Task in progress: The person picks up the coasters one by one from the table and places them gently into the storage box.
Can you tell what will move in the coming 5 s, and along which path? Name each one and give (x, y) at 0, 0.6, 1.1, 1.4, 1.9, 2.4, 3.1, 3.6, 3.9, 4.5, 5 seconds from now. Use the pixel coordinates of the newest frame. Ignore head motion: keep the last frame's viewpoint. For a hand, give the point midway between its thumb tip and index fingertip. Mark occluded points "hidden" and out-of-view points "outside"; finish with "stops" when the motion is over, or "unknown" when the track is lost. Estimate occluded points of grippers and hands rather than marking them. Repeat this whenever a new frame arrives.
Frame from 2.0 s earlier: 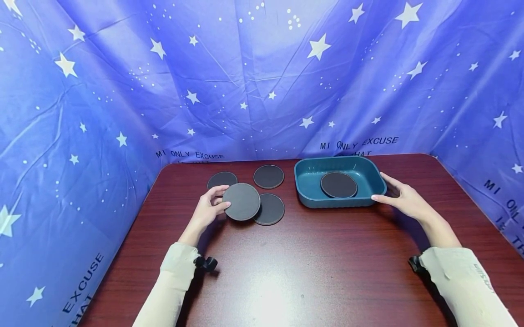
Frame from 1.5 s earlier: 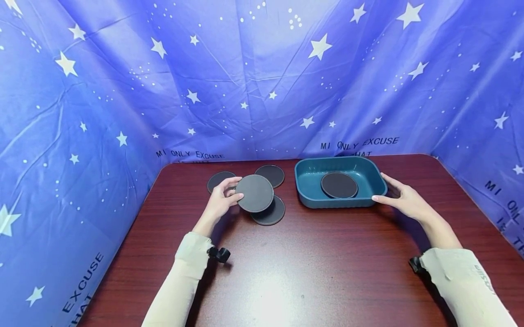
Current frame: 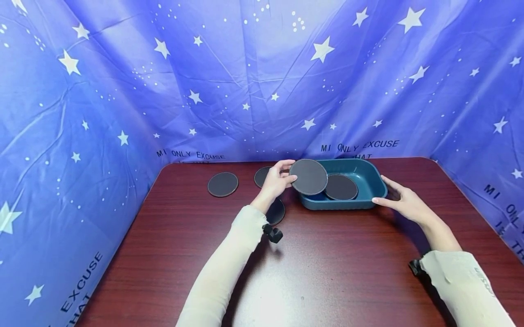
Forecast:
round black coaster: (309, 177) (330, 177) (335, 183) (337, 185) stops
left hand: (300, 169) (321, 169) (329, 173) (331, 174) (335, 172) (334, 168) (302, 176) (276, 185) (268, 190) (262, 201) (265, 209)

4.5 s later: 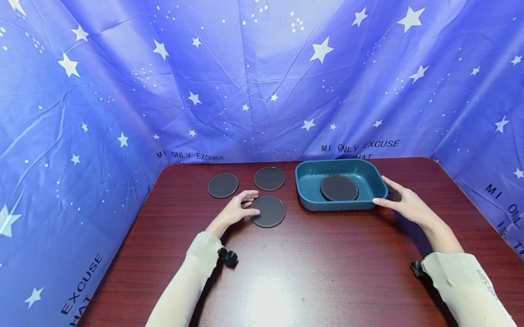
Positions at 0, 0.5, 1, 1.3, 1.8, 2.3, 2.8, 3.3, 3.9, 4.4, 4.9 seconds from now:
round black coaster: (268, 212) (268, 212) (270, 210) (270, 209) (270, 210) (272, 209) (274, 202) (278, 190) (296, 182) (313, 178) (325, 179)
left hand: (262, 202) (265, 210) (270, 210) (265, 205) (260, 204) (261, 202) (262, 195) (267, 184) (284, 175) (300, 172) (315, 173)

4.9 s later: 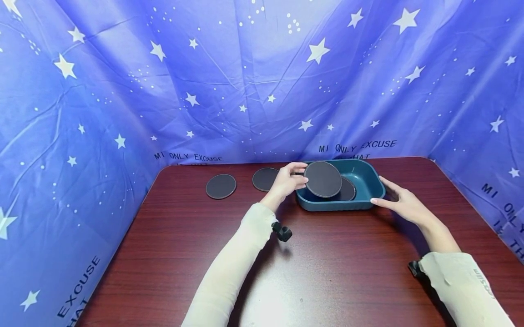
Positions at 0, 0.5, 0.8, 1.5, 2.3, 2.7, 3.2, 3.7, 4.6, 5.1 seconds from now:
round black coaster: (323, 179) (330, 181) (333, 184) (338, 189) stops
left hand: (312, 173) (323, 175) (322, 176) (327, 183) (327, 170) (316, 165) (290, 159) (256, 163) (220, 175) (220, 184)

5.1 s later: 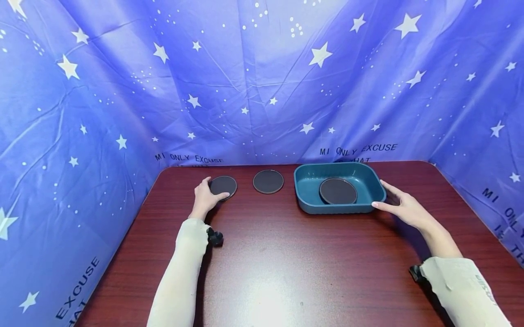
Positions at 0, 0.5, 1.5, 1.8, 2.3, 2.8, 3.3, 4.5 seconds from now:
round black coaster: (222, 187) (224, 186) (222, 185) (223, 186) (228, 181) (237, 179) (248, 178) (289, 176)
left hand: (220, 185) (221, 183) (216, 183) (216, 183) (220, 180) (230, 178) (241, 176) (282, 171)

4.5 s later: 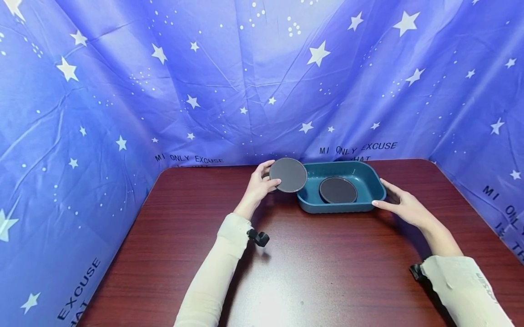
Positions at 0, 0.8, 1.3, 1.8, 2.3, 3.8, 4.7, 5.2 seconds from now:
round black coaster: (288, 175) (316, 177) (328, 178) (335, 181) (338, 184) stops
left hand: (281, 171) (311, 172) (323, 172) (330, 173) (334, 177) (329, 169) (303, 154) (284, 155)

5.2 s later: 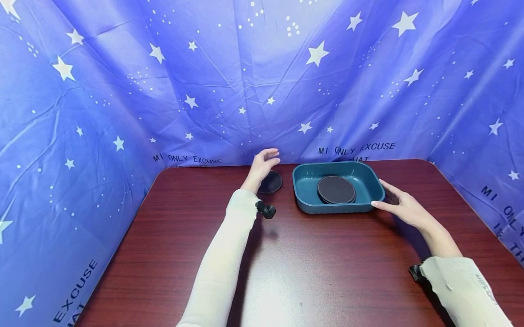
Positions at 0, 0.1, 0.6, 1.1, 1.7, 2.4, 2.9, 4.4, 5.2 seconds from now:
round black coaster: (268, 183) (268, 183) (268, 183) (268, 183) (268, 183) (268, 181) (270, 180) (269, 179) (278, 169)
left hand: (282, 155) (279, 156) (270, 162) (265, 167) (263, 176) (269, 179) (265, 176) (260, 174) (268, 165)

